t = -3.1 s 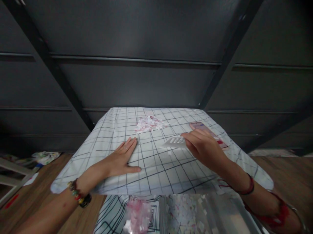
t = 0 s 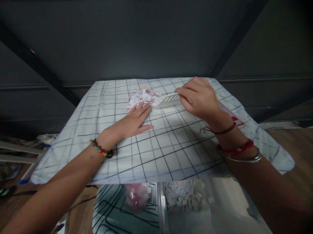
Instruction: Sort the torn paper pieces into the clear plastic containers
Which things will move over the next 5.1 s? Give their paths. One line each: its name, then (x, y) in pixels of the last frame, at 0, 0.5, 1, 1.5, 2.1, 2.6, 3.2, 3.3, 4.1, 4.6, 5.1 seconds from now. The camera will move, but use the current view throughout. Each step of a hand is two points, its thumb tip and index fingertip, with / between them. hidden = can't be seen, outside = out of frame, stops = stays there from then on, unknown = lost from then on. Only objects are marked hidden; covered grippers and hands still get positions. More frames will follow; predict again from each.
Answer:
white slotted plastic card: (171, 101) (179, 123) (179, 123) (179, 123) (179, 123) (176, 115) (173, 106) (173, 104) (161, 95) (166, 94) (172, 90)
left hand: (154, 126)/(151, 109) (141, 198)/(146, 196) (148, 193)/(149, 193) (150, 191)/(152, 191) (148, 176)/(149, 182) (140, 106)/(142, 106) (133, 113)/(129, 101) (133, 114)/(126, 101) (137, 118)/(119, 105) (145, 116)/(127, 99) (145, 116)/(127, 99)
right hand: (180, 95)/(173, 95) (177, 157)/(177, 160) (168, 189)/(174, 197) (167, 190)/(173, 197) (175, 159)/(177, 162) unknown

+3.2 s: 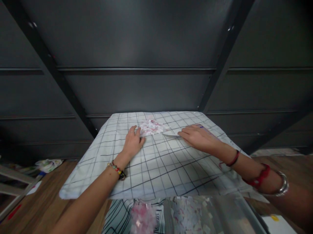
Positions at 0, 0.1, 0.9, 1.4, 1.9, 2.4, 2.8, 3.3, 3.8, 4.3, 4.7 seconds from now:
white slotted plastic card: (174, 133) (173, 132) (165, 125) (168, 125) (173, 123) (171, 124) (177, 125) stops
left hand: (144, 138)/(141, 129) (144, 138)/(138, 129) (147, 142)/(132, 131) (153, 141)/(139, 127) stops
right hand: (184, 136)/(182, 138) (185, 131)/(182, 133) (174, 121)/(164, 119) (177, 121)/(168, 121) (182, 119)/(173, 118) (181, 120)/(172, 120) (185, 119)/(176, 120) (182, 120)/(174, 122) (183, 120)/(174, 121) (185, 120)/(176, 119) (184, 120)/(176, 122)

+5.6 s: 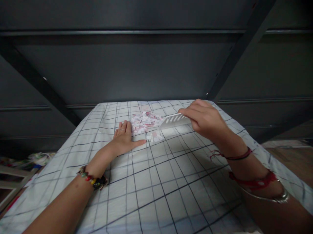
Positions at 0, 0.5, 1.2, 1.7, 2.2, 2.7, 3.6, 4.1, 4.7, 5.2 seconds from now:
white slotted plastic card: (176, 121) (175, 126) (179, 126) (182, 128) (177, 130) (166, 127) (164, 140) (178, 138) (179, 141) (195, 154)
small clump of white paper scraps: (156, 137) (157, 139) (161, 142) (162, 146) (163, 151) (164, 153) (164, 153) (167, 156) (173, 162) (177, 174)
right hand: (190, 114)/(177, 114) (188, 116)/(181, 122) (192, 115)/(183, 121) (192, 116)/(184, 123) (189, 118)/(186, 128) (184, 119)/(168, 121) (184, 124)/(171, 133) (191, 120)/(182, 130) (191, 125)/(185, 134) (218, 142)/(199, 147)

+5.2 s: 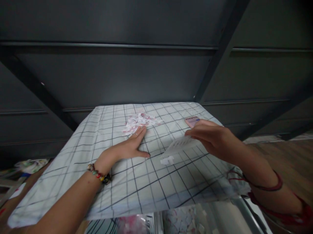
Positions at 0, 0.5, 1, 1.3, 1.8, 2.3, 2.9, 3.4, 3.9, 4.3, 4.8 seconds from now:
white slotted plastic card: (180, 144) (175, 156) (190, 180) (215, 211) (199, 159) (166, 122) (167, 120) (168, 114) (171, 117) stops
small clump of white paper scraps: (167, 161) (170, 169) (178, 188) (190, 213) hidden hidden hidden hidden hidden hidden hidden
left hand: (149, 157)/(148, 127) (144, 165)/(134, 141) (149, 187)/(141, 150) (148, 190)/(140, 153) (145, 157)/(134, 135) (146, 152)/(138, 136) (147, 153)/(142, 134) unknown
right hand: (195, 134)/(183, 138) (200, 148)/(187, 153) (221, 167)/(199, 169) (263, 201)/(223, 197) (228, 151)/(212, 160) (179, 118)/(170, 118) (180, 115)/(171, 116) (180, 111)/(171, 109) (182, 113)/(172, 111) stops

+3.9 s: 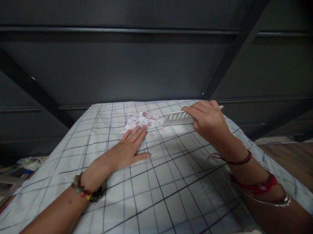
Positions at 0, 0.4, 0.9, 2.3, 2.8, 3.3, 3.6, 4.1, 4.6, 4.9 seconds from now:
right hand: (194, 113)/(181, 111) (195, 114)/(181, 112) (196, 114)/(182, 111) (195, 114)/(182, 112) (192, 114)/(179, 114) (199, 114)/(185, 113) (193, 113)/(180, 112) (195, 114)/(181, 113) stops

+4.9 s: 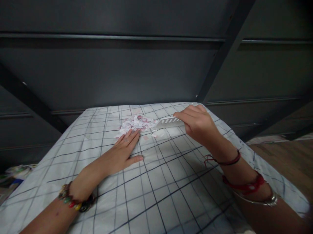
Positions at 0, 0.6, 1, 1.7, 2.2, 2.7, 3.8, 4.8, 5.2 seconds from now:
white slotted plastic card: (170, 124) (171, 123) (173, 121) (166, 122) (165, 124) (167, 128) (157, 131) (147, 132) (146, 132)
left hand: (145, 158)/(140, 134) (144, 158)/(140, 134) (144, 158)/(140, 134) (145, 158)/(140, 134) (144, 158)/(141, 134) (144, 158)/(141, 134) (142, 167)/(137, 135) (135, 174)/(127, 140) (135, 174)/(125, 139)
right hand: (186, 118)/(172, 119) (187, 117)/(175, 117) (188, 116)/(175, 116) (182, 117)/(172, 118) (181, 118)/(171, 121) (185, 121)/(171, 124) (178, 127)/(167, 131) (169, 128)/(156, 130) (168, 128)/(155, 131)

